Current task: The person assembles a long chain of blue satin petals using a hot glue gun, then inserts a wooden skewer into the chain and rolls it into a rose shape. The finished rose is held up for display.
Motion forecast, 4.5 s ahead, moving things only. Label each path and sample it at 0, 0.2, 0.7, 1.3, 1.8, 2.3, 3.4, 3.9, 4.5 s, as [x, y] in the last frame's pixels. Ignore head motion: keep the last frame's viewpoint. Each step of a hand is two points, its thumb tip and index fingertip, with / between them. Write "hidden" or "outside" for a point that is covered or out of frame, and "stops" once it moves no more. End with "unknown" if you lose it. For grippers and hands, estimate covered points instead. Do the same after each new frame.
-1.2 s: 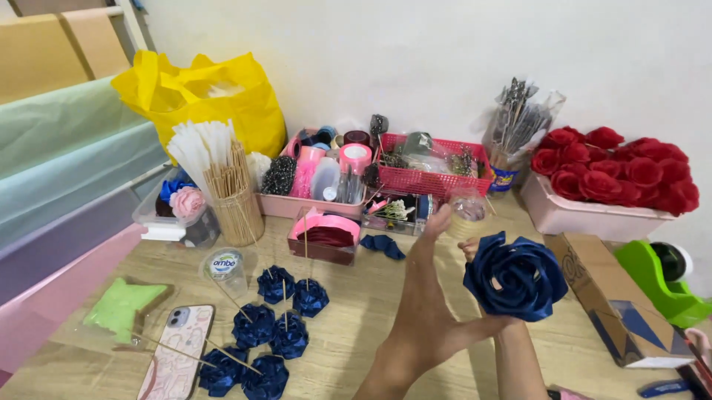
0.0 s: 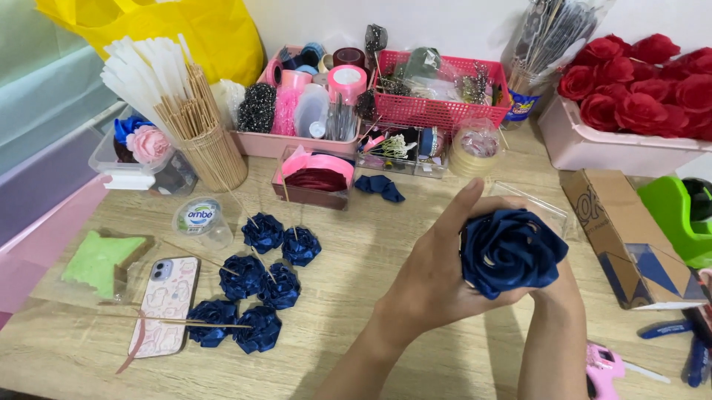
blue satin rose on a wooden skewer: [512, 252] [512, 246] [526, 258] [442, 195] [472, 211] [476, 216] [471, 225] [481, 228] [487, 235]
left hand: [530, 290]/[477, 183] [527, 283]/[493, 179] [545, 298]/[517, 189] [460, 198]/[426, 164] [496, 245]/[471, 170] [497, 242]/[485, 180] [494, 249]/[491, 199] [497, 256]/[498, 204] [503, 266]/[507, 197]
right hand: [541, 215]/[520, 193] [615, 235]/[555, 202] [638, 254]/[558, 211] [463, 246]/[472, 226] [521, 226]/[516, 229] [528, 231]/[522, 234] [519, 244]/[499, 231] [524, 243]/[510, 232] [529, 247]/[510, 242]

